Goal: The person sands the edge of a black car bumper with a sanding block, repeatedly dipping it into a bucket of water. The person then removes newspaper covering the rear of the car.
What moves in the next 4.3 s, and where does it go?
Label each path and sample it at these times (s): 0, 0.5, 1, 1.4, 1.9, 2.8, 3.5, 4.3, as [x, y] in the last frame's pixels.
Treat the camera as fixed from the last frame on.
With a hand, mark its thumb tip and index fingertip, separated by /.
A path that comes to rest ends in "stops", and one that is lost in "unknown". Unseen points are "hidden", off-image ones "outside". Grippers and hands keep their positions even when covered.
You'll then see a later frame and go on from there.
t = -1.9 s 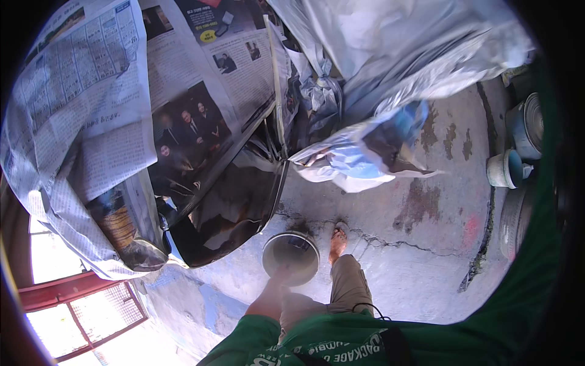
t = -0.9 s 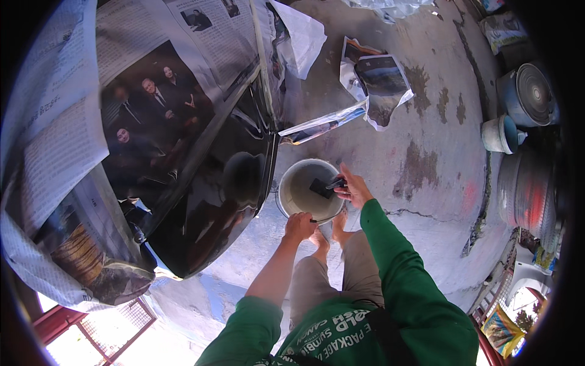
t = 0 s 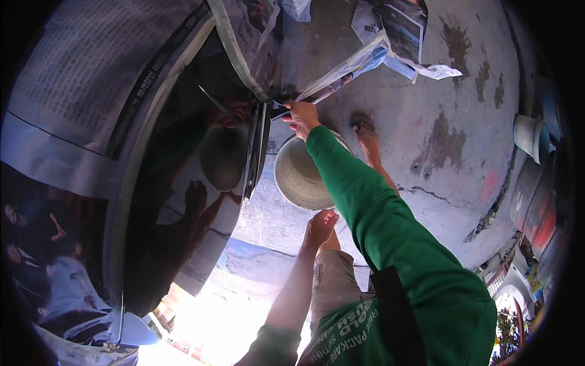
black sanding block: [280, 113] [349, 79] outside [419, 94] [380, 31] hidden hidden hidden
newspaper sheet with blue seascape ad: [388, 46] [397, 33] [401, 25] [436, 13] stops
crumpled taped newspaper piece: [261, 41] [261, 41] [261, 41] [300, 18] [347, 30] hidden hidden hidden
left hand: [336, 216]/[333, 215] [307, 210]/[304, 209] [328, 172]/[324, 166] [256, 60]/[267, 65] [409, 36]/[396, 35] [385, 188]/[377, 167] [381, 192]/[372, 173] [330, 193]/[322, 176]
right hand: [287, 101]/[287, 106] [358, 63]/[354, 69] unknown

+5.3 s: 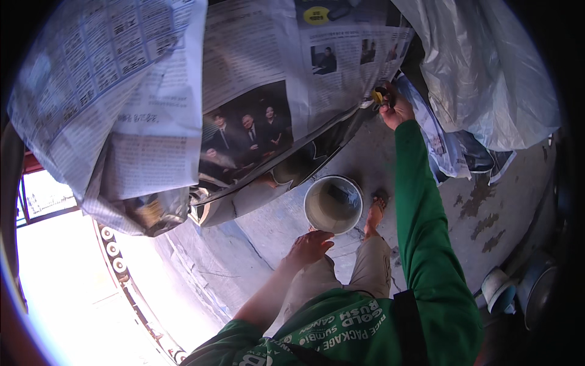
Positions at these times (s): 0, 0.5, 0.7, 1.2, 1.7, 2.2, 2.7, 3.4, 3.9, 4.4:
black sanding block: [380, 95] [394, 100] [389, 100] [398, 96] [394, 174] [392, 127] [499, 185] [360, 211] [231, 222] hidden
newspaper sheet with dark group photo: [283, 87] [283, 87] [283, 87] [283, 87] [283, 87] [347, 65] [224, 150] [269, 186] stops
newspaper sheet with blue classified ads: [114, 101] [114, 101] [114, 101] [114, 101] [114, 101] [114, 101] [114, 101] [114, 101] [135, 139] [137, 143]
left hand: [331, 242]/[332, 234] [311, 257]/[310, 250] [308, 261]/[307, 256] [316, 260]/[317, 256] [327, 237]/[329, 229] [283, 245]/[283, 238] [285, 239]/[286, 225] [225, 237]/[226, 227] [249, 256]/[253, 247] [244, 256]/[247, 249]
right hand: [388, 84]/[385, 83] [391, 86]/[390, 84] [392, 86]/[392, 89] [400, 88]/[399, 88] [403, 143]/[397, 143] [398, 104]/[399, 112] unknown

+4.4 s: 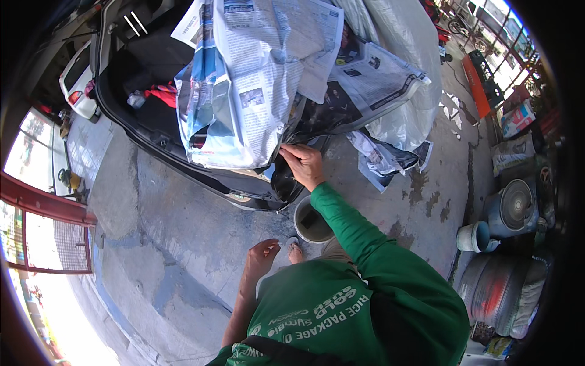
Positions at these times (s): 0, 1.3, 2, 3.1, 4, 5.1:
newspaper sheet with dark group photo: [366, 87] [366, 87] [366, 87] [366, 87] [366, 87] [398, 98]
newspaper sheet with blue classified ads: [261, 82] [260, 82] [262, 59] [254, 20] [274, 22] [351, 28]
left hand: [276, 248]/[275, 242] [287, 238]/[285, 232] [242, 175]/[257, 174] [75, 128]/[87, 134] [190, 88]/[189, 76] [334, 121]/[341, 94]
right hand: [280, 151]/[281, 145] [278, 157]/[283, 159] [262, 178]/[268, 175] [280, 97]/[295, 49] [268, 138]/[278, 137] [420, 99]/[426, 94]

